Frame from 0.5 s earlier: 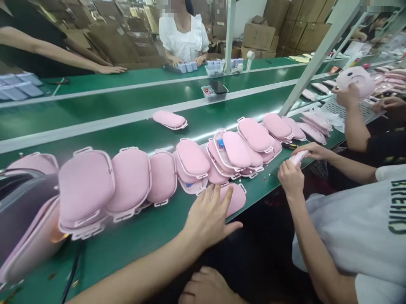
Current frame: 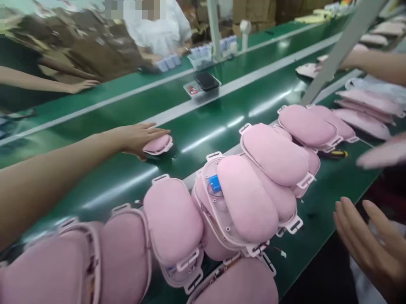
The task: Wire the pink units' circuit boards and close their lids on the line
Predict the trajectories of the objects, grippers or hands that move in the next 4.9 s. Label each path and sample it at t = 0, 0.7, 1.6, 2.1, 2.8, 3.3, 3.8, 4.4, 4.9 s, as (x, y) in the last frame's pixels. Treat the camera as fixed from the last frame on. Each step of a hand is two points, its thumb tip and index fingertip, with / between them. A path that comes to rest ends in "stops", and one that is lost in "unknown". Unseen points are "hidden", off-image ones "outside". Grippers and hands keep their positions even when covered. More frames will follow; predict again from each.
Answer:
pink oval unit with padded lid: (157, 144) outside outside outside outside outside outside outside outside
left hand: (166, 148)/(168, 134) outside outside outside outside outside outside outside outside

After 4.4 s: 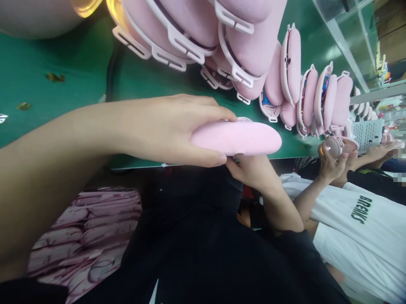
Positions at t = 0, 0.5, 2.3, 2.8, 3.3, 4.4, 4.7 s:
pink oval unit with padded lid: (233, 139) (232, 134) (234, 137) (236, 138) (229, 134) (236, 134) (242, 135)
left hand: (221, 157)/(235, 126) (227, 149)/(233, 126) (221, 152)/(232, 131) (223, 154)/(231, 129) (230, 154)/(237, 123) (225, 158)/(236, 125) (227, 159)/(238, 124)
right hand: (219, 154)/(215, 149) (223, 145)/(220, 144) (221, 148)/(213, 150) (226, 156)/(213, 154) (167, 178)/(170, 182) (226, 151)/(217, 151) (223, 151)/(223, 158)

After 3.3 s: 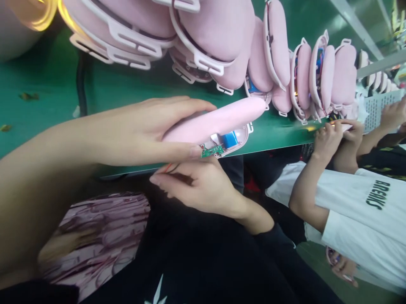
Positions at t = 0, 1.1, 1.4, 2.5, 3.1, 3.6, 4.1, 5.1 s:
pink oval unit with padded lid: (214, 128) (228, 128) (235, 128) (240, 133) (242, 133) (222, 139) (266, 135) (351, 128)
right hand: (150, 180)/(156, 184) (213, 146)/(205, 148) (211, 147)/(213, 154) (221, 143)/(219, 155) (213, 145)/(212, 152) (212, 158)/(203, 158) (211, 190)/(205, 185) (273, 136)/(266, 135)

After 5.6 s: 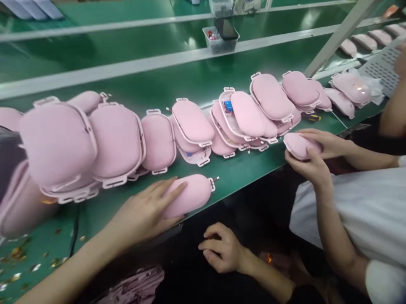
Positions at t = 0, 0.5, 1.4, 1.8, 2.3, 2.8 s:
pink oval unit with padded lid: (184, 195) (169, 199) (165, 200) (164, 201) (166, 201) (169, 199)
right hand: (207, 250)/(201, 245) (210, 190)/(209, 184) (201, 189)/(199, 184) (191, 186)/(196, 186) (190, 203)/(189, 200) (191, 189)/(192, 192)

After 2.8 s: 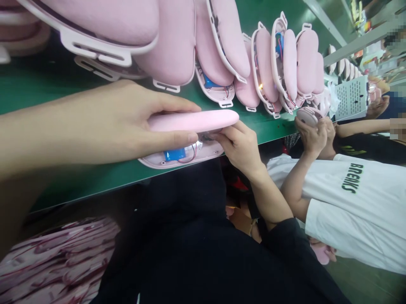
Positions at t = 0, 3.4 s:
left hand: (196, 136)/(186, 112) (196, 133)/(194, 127)

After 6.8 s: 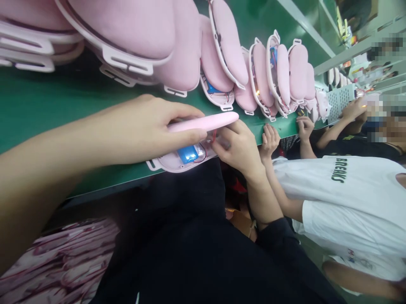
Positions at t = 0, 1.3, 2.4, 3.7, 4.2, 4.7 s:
pink oval unit with padded lid: (195, 137) (205, 138) (204, 136) (271, 138) (346, 138) (346, 138)
pink oval unit with padded lid: hidden outside outside outside (240, 6) (184, 87)
left hand: (206, 130)/(201, 127) (207, 144)/(203, 120) (205, 137)/(199, 122) (235, 158)/(242, 137) (267, 16)/outside (228, 105)/(249, 35)
right hand: (211, 135)/(210, 134) (220, 132)/(210, 135) (217, 127)/(208, 129) (199, 227)/(209, 226) (250, 132)/(234, 128) (272, 136)/(262, 122)

